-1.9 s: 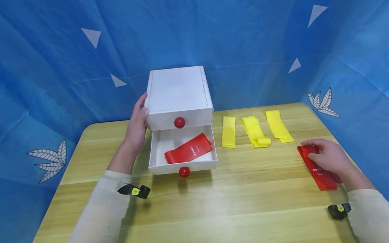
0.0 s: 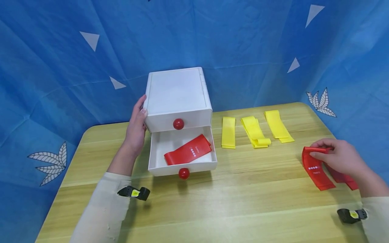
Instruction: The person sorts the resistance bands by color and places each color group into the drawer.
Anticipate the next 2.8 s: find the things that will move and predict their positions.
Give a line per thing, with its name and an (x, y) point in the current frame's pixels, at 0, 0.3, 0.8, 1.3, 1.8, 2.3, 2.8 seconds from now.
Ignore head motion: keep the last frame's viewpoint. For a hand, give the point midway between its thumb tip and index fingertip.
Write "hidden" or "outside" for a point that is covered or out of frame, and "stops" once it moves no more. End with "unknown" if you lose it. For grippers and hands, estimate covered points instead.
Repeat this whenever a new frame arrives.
red resistance band with white print: (316, 168) (312, 167) (300, 161) (283, 153) (267, 142) (252, 128) (230, 126)
right hand: (310, 150) (308, 151) (302, 148) (290, 143) (275, 130) (262, 116) (239, 113)

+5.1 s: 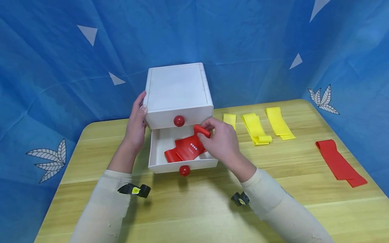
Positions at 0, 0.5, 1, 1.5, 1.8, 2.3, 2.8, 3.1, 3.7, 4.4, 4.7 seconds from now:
right hand: (202, 131) (201, 132) (208, 130) (209, 131) (215, 132) (244, 131) (268, 132) (283, 133) (308, 135) (318, 137) (323, 138)

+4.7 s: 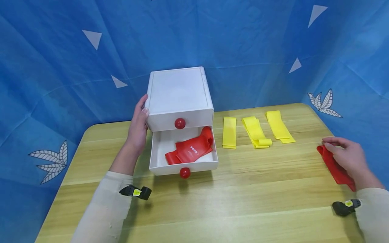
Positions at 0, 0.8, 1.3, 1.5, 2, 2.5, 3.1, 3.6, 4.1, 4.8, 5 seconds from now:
plain red resistance band: (336, 167) (339, 169) (340, 170) (340, 169) (334, 163) (322, 152) (300, 139) (276, 129) (257, 121) (217, 124) (203, 127)
right hand: (323, 141) (325, 145) (330, 148) (332, 148) (334, 146) (328, 139) (310, 127) (287, 117) (267, 107) (226, 107) (211, 110)

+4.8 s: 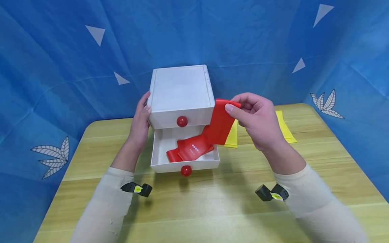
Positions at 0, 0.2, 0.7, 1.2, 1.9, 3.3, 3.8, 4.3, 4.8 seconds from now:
plain red resistance band: (220, 122) (206, 125) (178, 139) (159, 143) (176, 146) (187, 146) (190, 144) stops
right hand: (229, 106) (213, 108) (182, 124) (162, 131) (186, 134) (206, 134) (212, 147) (213, 166) (201, 178)

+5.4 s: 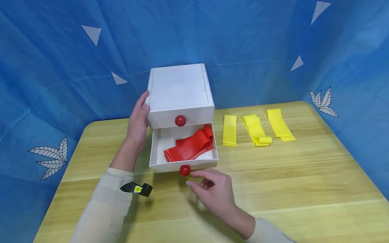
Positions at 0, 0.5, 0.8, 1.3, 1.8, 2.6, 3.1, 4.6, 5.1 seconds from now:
white drawer with red knob: (184, 152) (184, 152) (184, 152) (184, 151) (183, 147) (182, 141) (182, 138) (182, 133) (182, 133)
right hand: (190, 178) (189, 177) (190, 175) (189, 170) (188, 163) (187, 152) (186, 146) (186, 137) (188, 140)

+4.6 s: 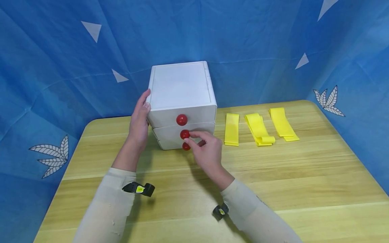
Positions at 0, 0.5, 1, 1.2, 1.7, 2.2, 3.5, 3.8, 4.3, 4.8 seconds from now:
white drawer with red knob: (181, 144) (181, 144) (181, 144) (182, 145) (181, 145) (182, 145) (182, 144) (183, 146) (184, 149) (185, 151)
right hand: (188, 136) (189, 139) (189, 147) (188, 148) (188, 146) (188, 145) (187, 146) (186, 148) (186, 153) (187, 159)

